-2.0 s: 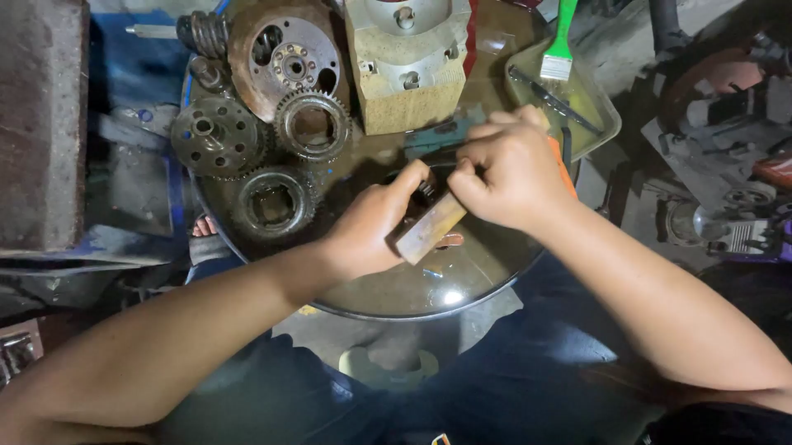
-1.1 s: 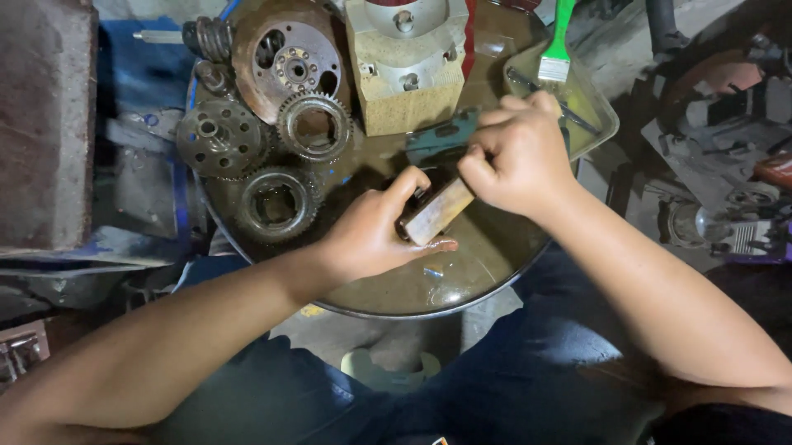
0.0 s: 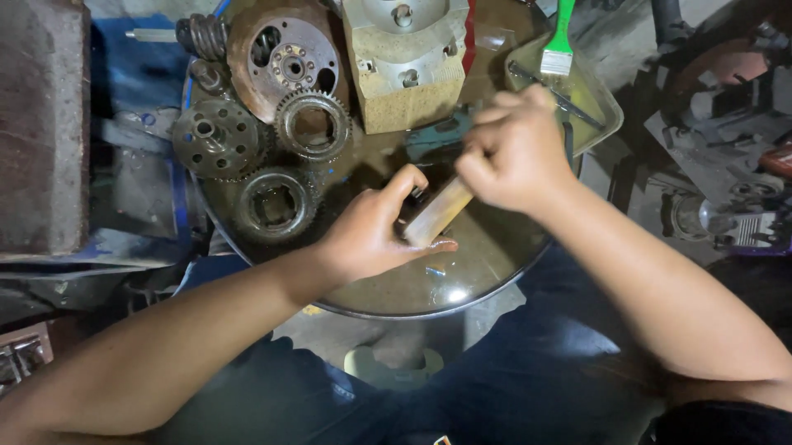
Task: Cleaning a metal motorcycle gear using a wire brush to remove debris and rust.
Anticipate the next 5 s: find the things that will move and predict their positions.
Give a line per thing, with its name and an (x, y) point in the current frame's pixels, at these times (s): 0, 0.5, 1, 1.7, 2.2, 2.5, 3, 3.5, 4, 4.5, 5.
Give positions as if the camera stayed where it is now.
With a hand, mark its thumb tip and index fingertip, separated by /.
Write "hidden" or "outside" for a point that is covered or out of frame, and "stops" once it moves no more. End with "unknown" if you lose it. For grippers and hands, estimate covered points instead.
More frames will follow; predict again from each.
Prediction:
wooden-handled wire brush: (478, 172) (486, 164) (479, 171) (464, 191) (473, 175) (465, 194) (477, 171) (475, 171) (460, 189) (457, 203) (466, 184)
left hand: (449, 248)/(423, 192) (448, 240)/(420, 189) (443, 241)/(425, 190) (450, 243)/(437, 187) (448, 243)/(430, 191) (450, 250)/(434, 192) (455, 249)/(431, 187) (452, 247)/(433, 186) (443, 247)/(431, 190) (428, 203)/(428, 191) (438, 248)/(429, 197)
right hand: (463, 151)/(485, 166) (474, 143)/(496, 161) (467, 148)/(487, 166) (443, 172)/(467, 187) (460, 154)/(481, 171) (448, 174)/(469, 188) (466, 149)/(486, 166) (464, 151)/(488, 168) (445, 170)/(474, 184) (438, 184)/(461, 196) (452, 164)/(472, 179)

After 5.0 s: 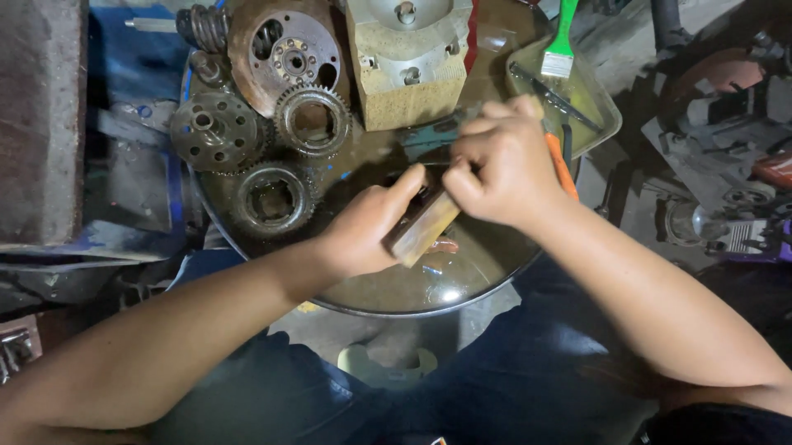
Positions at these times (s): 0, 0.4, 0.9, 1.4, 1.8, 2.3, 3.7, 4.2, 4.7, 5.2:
wooden-handled wire brush: (467, 183) (459, 189) (476, 169) (487, 167) (489, 165) (491, 166) (487, 166) (482, 167) (487, 161) (498, 161)
left hand: (437, 246)/(429, 195) (431, 237)/(428, 178) (453, 248)/(432, 187) (451, 249)/(427, 192) (451, 246)/(427, 194) (452, 247)/(430, 191) (452, 237)/(422, 187) (450, 234)/(422, 184) (451, 241)/(425, 189) (453, 246)/(427, 193)
right hand: (453, 163)/(472, 179) (442, 170)/(461, 185) (466, 148)/(487, 165) (479, 146)/(500, 166) (485, 147)/(499, 163) (487, 149)/(499, 164) (482, 145)/(499, 163) (478, 149)/(493, 166) (485, 139)/(498, 158) (494, 138)/(508, 158)

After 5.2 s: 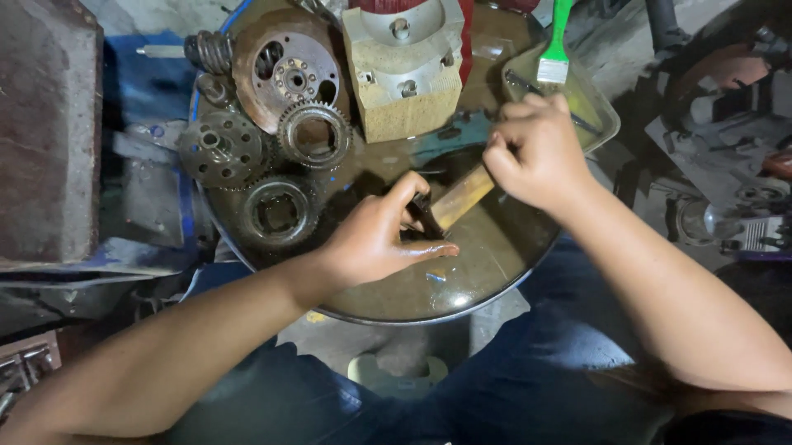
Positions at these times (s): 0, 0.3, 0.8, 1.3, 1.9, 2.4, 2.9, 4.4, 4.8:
wooden-handled wire brush: (496, 167) (478, 190) (478, 187) (466, 201) (470, 197) (458, 207) (463, 198) (471, 171) (479, 164)
left hand: (453, 251)/(426, 200) (451, 251)/(428, 198) (452, 254)/(426, 198) (446, 256)/(439, 195) (447, 247)/(434, 192) (441, 247)/(430, 192) (446, 237)/(428, 188) (446, 234)/(416, 185) (447, 237)/(418, 189)
right hand: (491, 145)/(506, 164) (464, 167)/(480, 182) (462, 163)/(479, 179) (446, 178)/(468, 196) (449, 174)/(472, 193) (437, 184)/(460, 204) (443, 175)/(465, 193) (461, 145)/(475, 170) (473, 135)/(489, 162)

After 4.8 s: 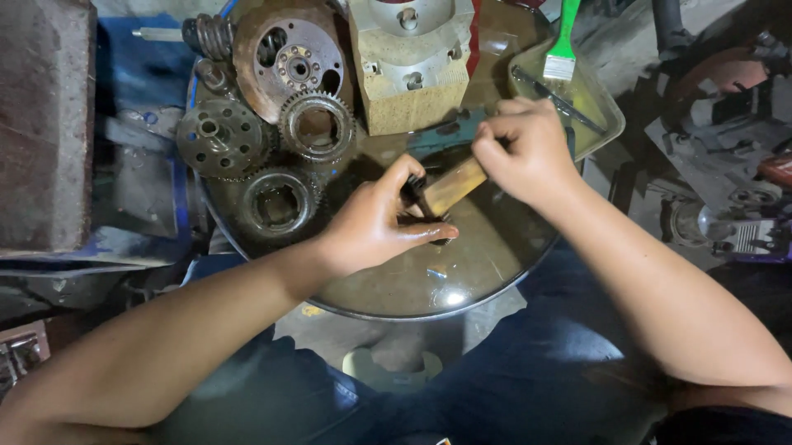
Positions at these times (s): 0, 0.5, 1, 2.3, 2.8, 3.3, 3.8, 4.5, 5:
wooden-handled wire brush: (485, 161) (488, 162) (480, 181) (602, 105) (602, 105) (612, 84) (616, 117) (609, 126) (610, 126)
right hand: (479, 131)/(495, 159) (480, 133)/(496, 157) (458, 154)/(481, 174) (592, 98)/(605, 78) (589, 99)/(590, 78) (609, 96)/(612, 59) (619, 108)/(618, 92) (603, 116)/(602, 115) (601, 117)/(599, 111)

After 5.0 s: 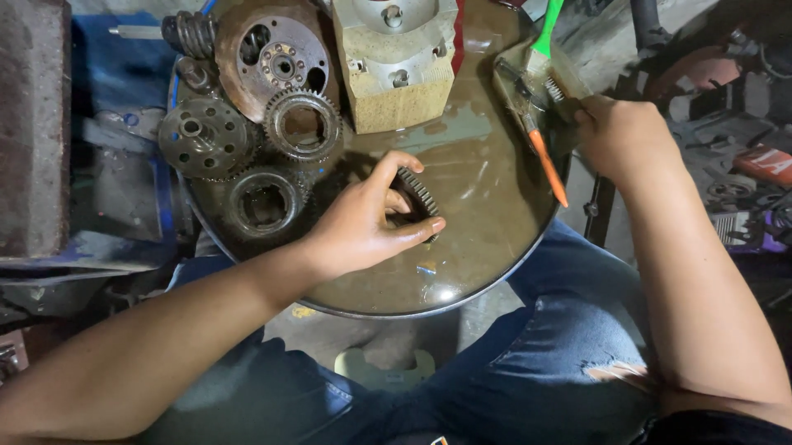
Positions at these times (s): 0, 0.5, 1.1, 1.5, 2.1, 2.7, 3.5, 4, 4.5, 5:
wooden-handled wire brush: (594, 124) (610, 136) (623, 134) (619, 133) (609, 136) (603, 138) (604, 132) (611, 145) (597, 139) (610, 137)
right hand: (585, 116)/(583, 110) (607, 108)/(594, 134) (625, 104)/(606, 130) (620, 103)/(608, 133) (609, 116)/(595, 136) (603, 109)/(591, 133) (608, 107)/(597, 137) (615, 127)/(595, 137) (587, 119)/(573, 126) (616, 112)/(595, 131)

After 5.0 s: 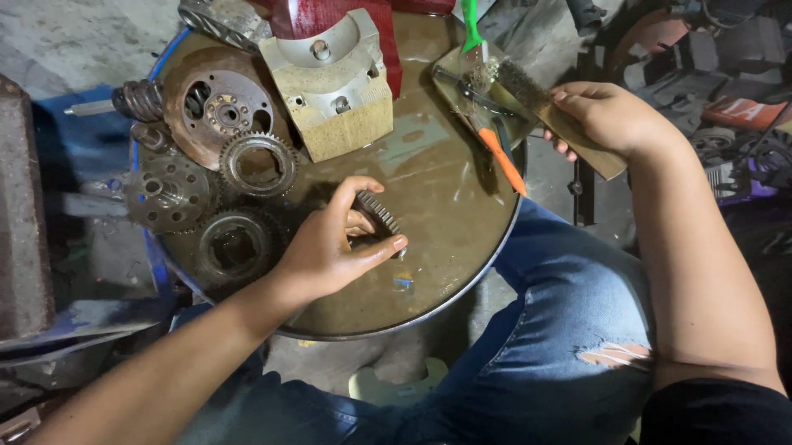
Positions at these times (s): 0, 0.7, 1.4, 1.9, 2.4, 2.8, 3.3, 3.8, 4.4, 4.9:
wooden-handled wire brush: (557, 120) (511, 126) (449, 189) (447, 184) (447, 183) (435, 182) (445, 190) (440, 187) (446, 196) (441, 190)
right hand: (557, 95)/(542, 116) (519, 112)/(493, 113) (469, 195)/(437, 176) (475, 198)/(437, 175) (475, 198)/(438, 175) (463, 198)/(428, 173) (474, 208)/(436, 183) (469, 206)/(433, 177) (474, 212)/(440, 195) (470, 207)/(436, 184)

